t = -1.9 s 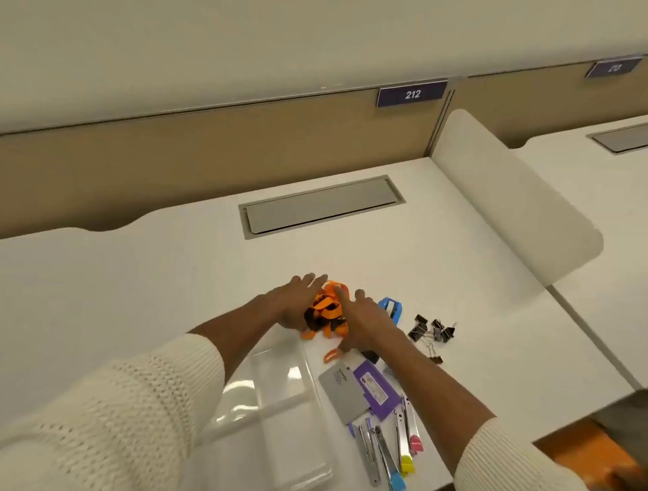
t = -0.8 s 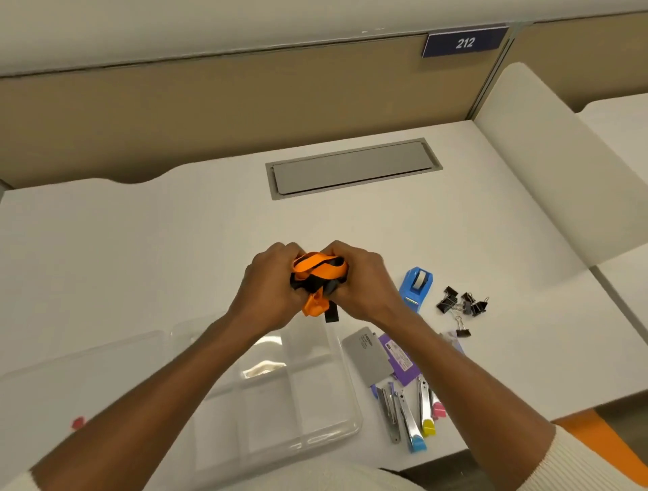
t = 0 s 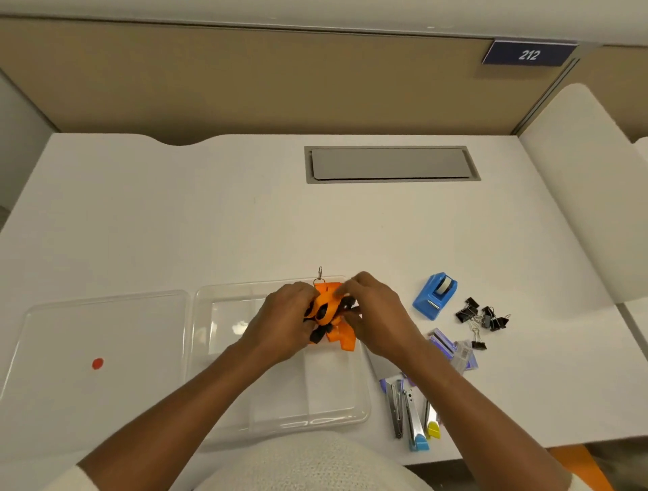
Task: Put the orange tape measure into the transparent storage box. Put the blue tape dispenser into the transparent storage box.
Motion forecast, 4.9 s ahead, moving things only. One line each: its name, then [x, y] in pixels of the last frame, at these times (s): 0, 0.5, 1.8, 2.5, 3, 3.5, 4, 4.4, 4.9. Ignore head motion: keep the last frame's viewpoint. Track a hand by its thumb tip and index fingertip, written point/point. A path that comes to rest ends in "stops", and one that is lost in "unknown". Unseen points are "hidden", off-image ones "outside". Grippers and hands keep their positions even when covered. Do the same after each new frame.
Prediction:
orange and black lanyard bundle: [330, 313] [326, 313] [327, 312] [317, 312] [324, 315] [330, 311] stops
blue tape dispenser: [435, 295] [435, 295] [435, 295] [435, 295] [435, 295] [433, 294] [429, 293] [365, 387] [343, 381]
left hand: [313, 317]/[316, 304] [329, 323]/[318, 315] [313, 347]/[307, 326] [318, 388]/[301, 322] [324, 386]/[305, 317] [326, 380]/[312, 321] [336, 379]/[337, 324] [335, 369]/[339, 324] [310, 345]/[342, 323]
right hand: [347, 308]/[336, 291] [336, 322]/[327, 310] [346, 290]/[332, 271] [328, 326]/[310, 295] [350, 309]/[336, 290] [425, 306]/[449, 268] [427, 310]/[443, 274] [367, 419]/[365, 359] [337, 414]/[330, 362]

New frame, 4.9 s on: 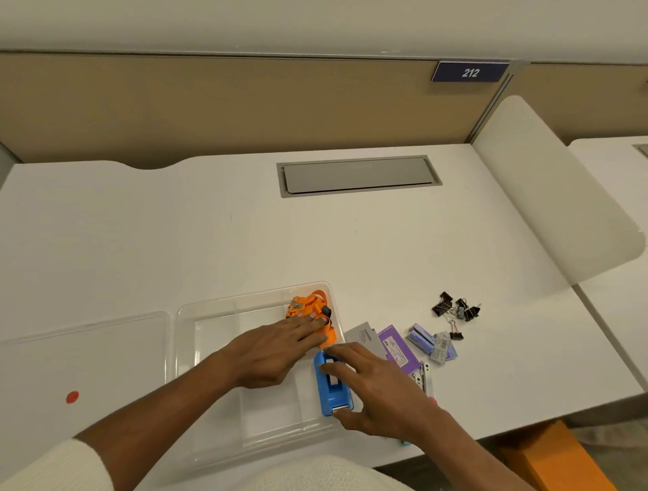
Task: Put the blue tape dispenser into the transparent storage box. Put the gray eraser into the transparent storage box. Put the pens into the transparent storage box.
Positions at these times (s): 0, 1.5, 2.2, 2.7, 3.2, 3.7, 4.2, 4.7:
gray and purple flat cards: [381, 345] [372, 345] [384, 326] [321, 322] [257, 316] [251, 330] stops
blue- and purple-tipped metal staplers: [391, 408] [391, 408] [391, 408] [391, 408] [391, 408] [391, 408] [391, 408] [407, 427]
left hand: [296, 351]/[326, 326] [358, 318]/[349, 289] [354, 317]/[340, 274] [223, 345]/[191, 307] [222, 373]/[188, 333] [223, 376]/[193, 334] [344, 425]/[343, 390] [374, 419]/[409, 395]
right hand: [328, 414]/[318, 364] [357, 358]/[393, 336] [386, 344]/[397, 329] [332, 331]/[334, 297] [251, 336]/[267, 304] [254, 352]/[267, 322] [413, 377]/[442, 367] [412, 392]/[436, 367]

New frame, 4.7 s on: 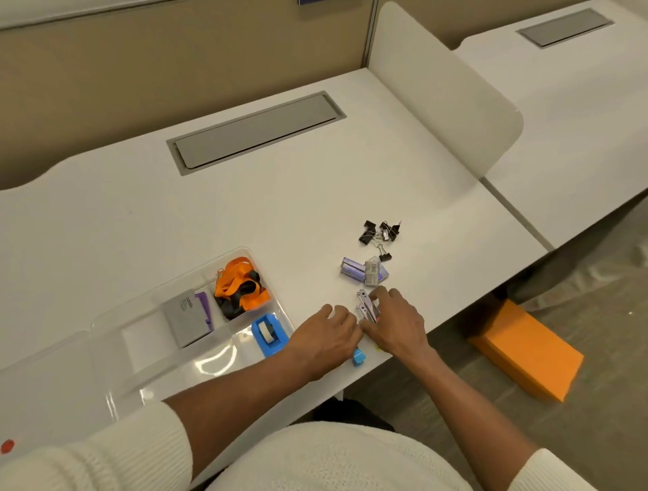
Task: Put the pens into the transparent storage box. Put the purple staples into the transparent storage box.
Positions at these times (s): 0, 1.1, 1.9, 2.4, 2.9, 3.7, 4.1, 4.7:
blue- and purple-tipped metal staplers: [356, 350] [334, 285] [216, 370] [206, 375] [199, 376] stops
yellow- and pink-tipped metal staplers: [369, 307] [378, 302] [234, 355] [233, 361] [226, 372] [216, 388] [214, 390] hidden
left hand: [326, 355]/[352, 322] [336, 306]/[324, 301] [229, 373]/[200, 368] [191, 351]/[175, 359] [111, 402]/[97, 403] [123, 406]/[101, 398] [124, 411]/[97, 399] [285, 303]/[269, 289]
right hand: [355, 319]/[371, 290] [367, 294]/[375, 286] [221, 353]/[233, 337] [221, 355]/[239, 337] [206, 372]/[204, 328] [224, 365]/[233, 352] [218, 374]/[220, 351] [353, 281]/[361, 269]

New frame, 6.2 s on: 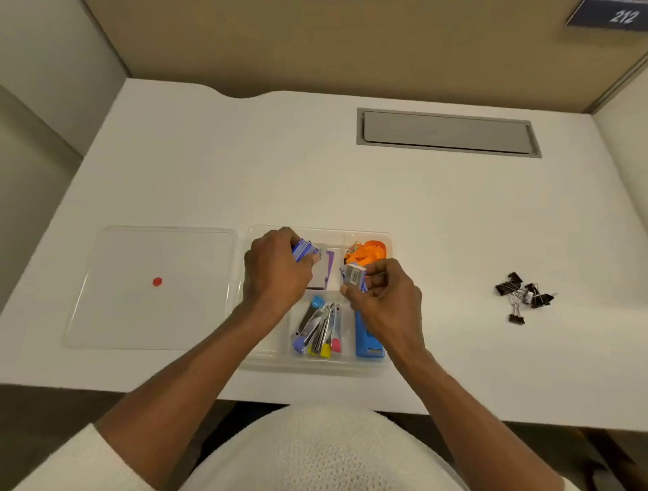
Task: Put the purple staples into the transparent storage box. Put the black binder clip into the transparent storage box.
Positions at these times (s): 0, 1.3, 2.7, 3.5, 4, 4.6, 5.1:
small purple staple boxes: [329, 263] [274, 257] stops
black binder clips: [523, 295] [523, 295] [522, 300] [524, 297] [479, 281] [284, 302] [278, 308]
left hand: [318, 253]/[302, 250] [373, 244]/[355, 241] [514, 292]/[512, 284] [490, 285]/[498, 281] [481, 278]/[477, 271] [259, 314]/[260, 304] [257, 326]/[255, 297]
right hand: [346, 286]/[369, 274] [386, 288]/[405, 275] [515, 306]/[530, 295] [533, 296]/[539, 302] [496, 272]/[487, 277] [285, 293]/[294, 289] [256, 313]/[261, 299]

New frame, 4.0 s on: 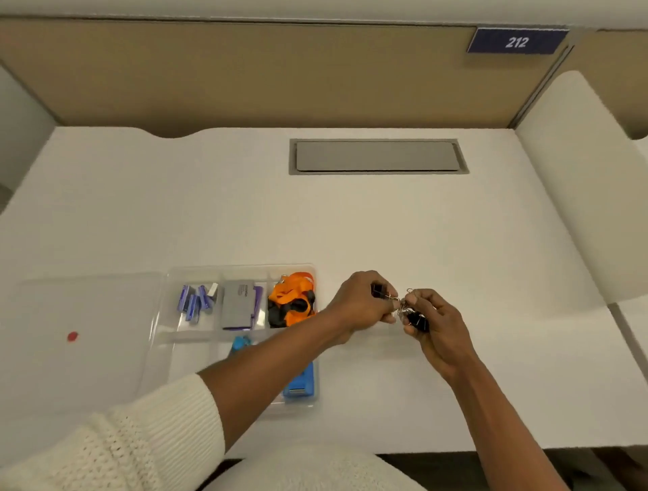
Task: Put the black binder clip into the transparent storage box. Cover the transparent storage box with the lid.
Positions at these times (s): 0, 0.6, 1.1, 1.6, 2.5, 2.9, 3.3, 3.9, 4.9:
black binder clips: [400, 307] [189, 354] [191, 358] [173, 369] [183, 367] stops
clear lid with red dot: [73, 336] [73, 336] [73, 336] [73, 336] [73, 336] [91, 337] [85, 339] [59, 292] [241, 336]
left hand: [396, 306]/[393, 298] [168, 368]/[167, 358] [168, 381]/[167, 349] [139, 375]/[136, 361] outside [5, 357]/outside [6, 343]/outside outside [184, 361]/[148, 350]
right hand: [409, 297]/[406, 303] [182, 347]/[196, 340] [164, 368]/[172, 350] [162, 378]/[157, 353] [64, 372]/[90, 330] [70, 372]/[127, 314] [37, 358]/[108, 315] [29, 308]/[93, 255] [266, 352]/[293, 316]

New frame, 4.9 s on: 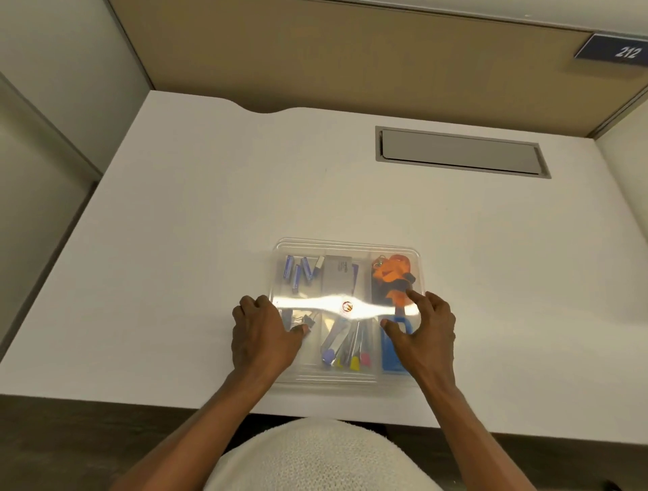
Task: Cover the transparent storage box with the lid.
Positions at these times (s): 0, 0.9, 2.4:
left hand: [306, 322]/[269, 308] [340, 302]/[298, 248] [345, 306]/[303, 247]
right hand: [383, 323]/[407, 293] [365, 307]/[398, 262] [357, 306]/[388, 266]

